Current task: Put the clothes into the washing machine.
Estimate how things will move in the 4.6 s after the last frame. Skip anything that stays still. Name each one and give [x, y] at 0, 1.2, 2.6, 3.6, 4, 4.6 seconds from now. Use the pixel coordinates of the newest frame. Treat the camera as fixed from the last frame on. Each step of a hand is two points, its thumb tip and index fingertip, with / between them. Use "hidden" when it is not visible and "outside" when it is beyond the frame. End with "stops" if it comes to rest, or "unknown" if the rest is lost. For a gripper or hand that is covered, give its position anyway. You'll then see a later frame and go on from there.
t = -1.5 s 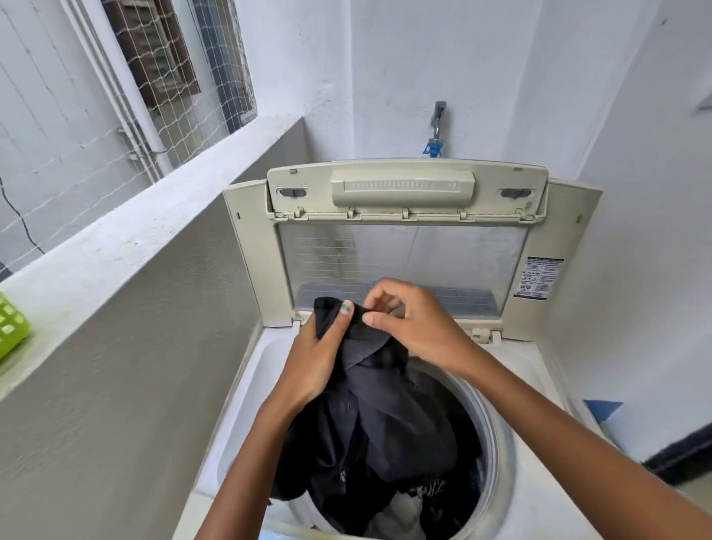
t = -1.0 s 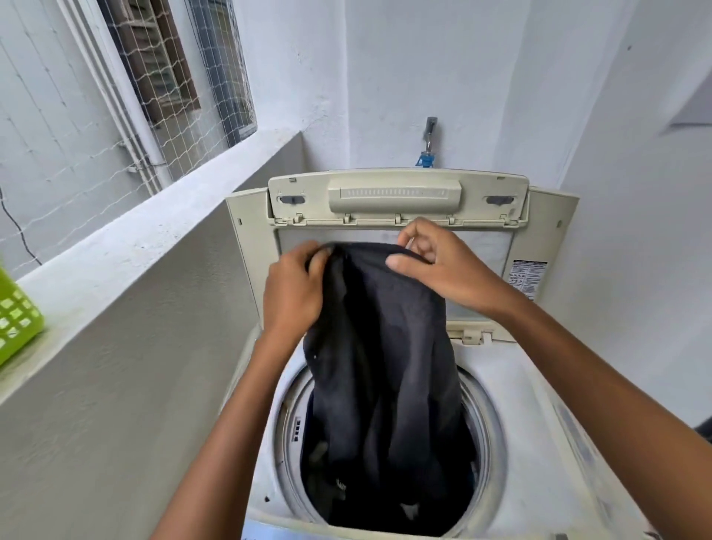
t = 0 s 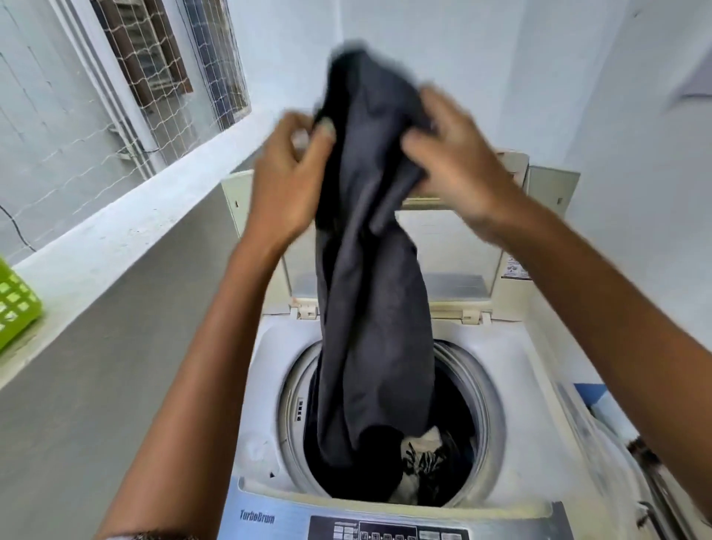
dark grey trousers: [373, 278] [401, 429] stops
white t-shirt: hidden hidden [556, 462] [628, 374] [680, 314] [466, 314]
left hand: [330, 113]/[329, 128] [591, 362]/[605, 355] [565, 469]/[559, 476] [593, 375]/[603, 392] [649, 308]/[651, 328] [408, 308]/[411, 292]
right hand: [402, 141]/[387, 120] [594, 369]/[583, 363] [547, 463]/[566, 456] [644, 372]/[649, 364] [709, 315]/[701, 306] [494, 307]/[489, 290]

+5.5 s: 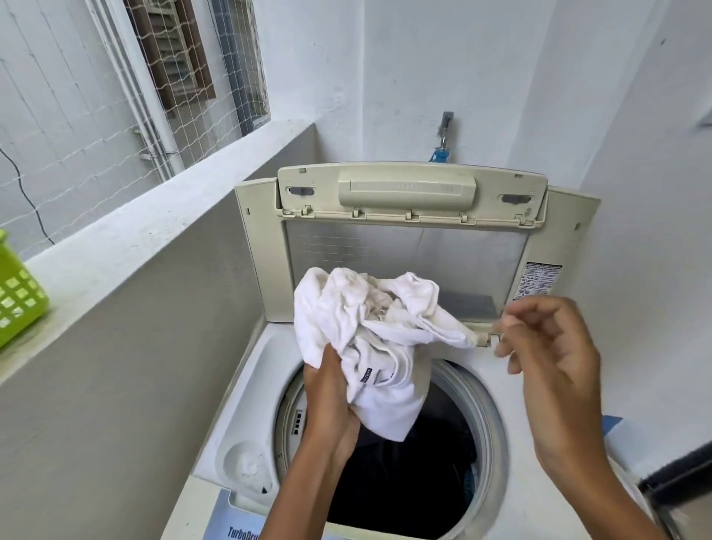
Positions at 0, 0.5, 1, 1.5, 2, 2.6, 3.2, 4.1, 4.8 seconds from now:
white t-shirt: [373, 340] [392, 353] [415, 396] [422, 359] [351, 359] [384, 293] [378, 331] [397, 462] [397, 462]
left hand: [345, 338]/[356, 328] [359, 358]/[360, 334] [376, 356]/[346, 339] [355, 336]/[373, 324] [342, 261]/[360, 258] [219, 193]/[233, 202] [298, 219]/[316, 231] [461, 433]/[470, 429] outside
right hand: [509, 323]/[505, 314] [462, 325]/[460, 330] [496, 276]/[479, 275] [486, 280]/[481, 260] [367, 439]/[367, 381] [615, 147]/[612, 164] [527, 210]/[525, 228] [501, 428]/[486, 418] outside/[699, 495]

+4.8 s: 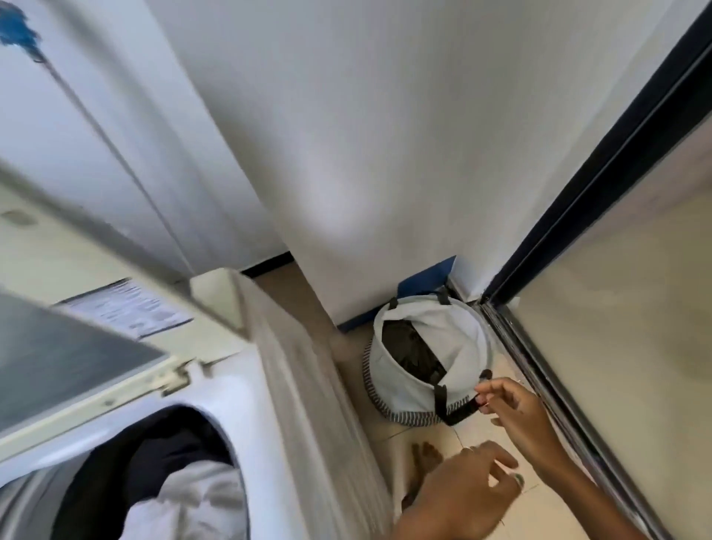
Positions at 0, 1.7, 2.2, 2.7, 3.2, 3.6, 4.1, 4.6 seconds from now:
olive green t-shirt: [412, 351] [422, 328] [395, 354] [315, 429] outside outside outside outside
left hand: [526, 467]/[530, 463] [378, 337]/[371, 344] unknown
right hand: [488, 398]/[474, 395] [425, 323]/[424, 314] unknown

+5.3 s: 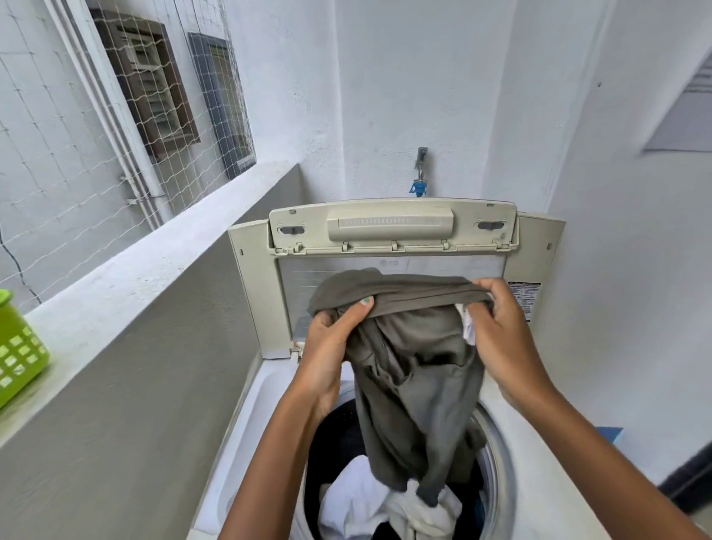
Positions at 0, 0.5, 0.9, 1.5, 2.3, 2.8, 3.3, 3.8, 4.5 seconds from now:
olive green t-shirt: [412, 367] [408, 394] [391, 381] [396, 365] [381, 452] stops
blue plaid shirt: hidden hidden hidden hidden hidden hidden [567, 517] [567, 517] outside
left hand: [372, 302]/[376, 292] [342, 284]/[316, 263] [296, 288]/[284, 291] [304, 292]/[307, 269] [378, 420]/[374, 404] [548, 461]/[564, 457] outside [574, 492]/[548, 466] [529, 525]/[517, 487]
right hand: [468, 300]/[458, 285] [466, 369]/[462, 338] [521, 292]/[510, 272] [520, 223]/[510, 168] [455, 419]/[442, 401] [599, 482]/[583, 467] [698, 508]/[699, 515] [601, 514]/[593, 505] outside/[568, 537]

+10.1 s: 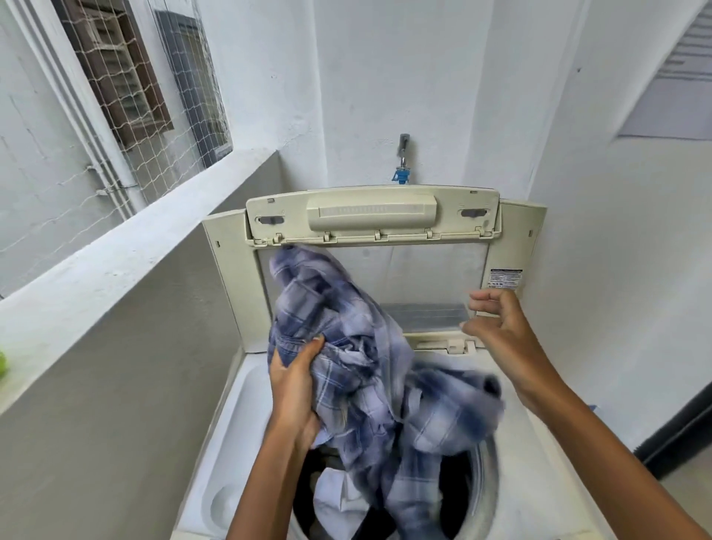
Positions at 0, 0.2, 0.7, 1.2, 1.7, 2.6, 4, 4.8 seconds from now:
blue plaid shirt: [373, 384] [374, 384] [388, 390] [405, 378] [393, 378] [401, 319] [374, 454] [374, 454]
left hand: [324, 341]/[310, 324] [349, 341]/[340, 317] [357, 328]/[346, 300] [353, 391]/[336, 385] [375, 333]/[379, 331] [398, 325]/[381, 286] [409, 452]/[404, 437] outside/[706, 504]
right hand: [461, 321]/[469, 296] [399, 324]/[415, 285] [407, 303]/[399, 285] [429, 255]/[417, 253] [420, 249]/[408, 236] [409, 134]/[420, 132] [457, 456]/[449, 452] [698, 517]/[693, 506]

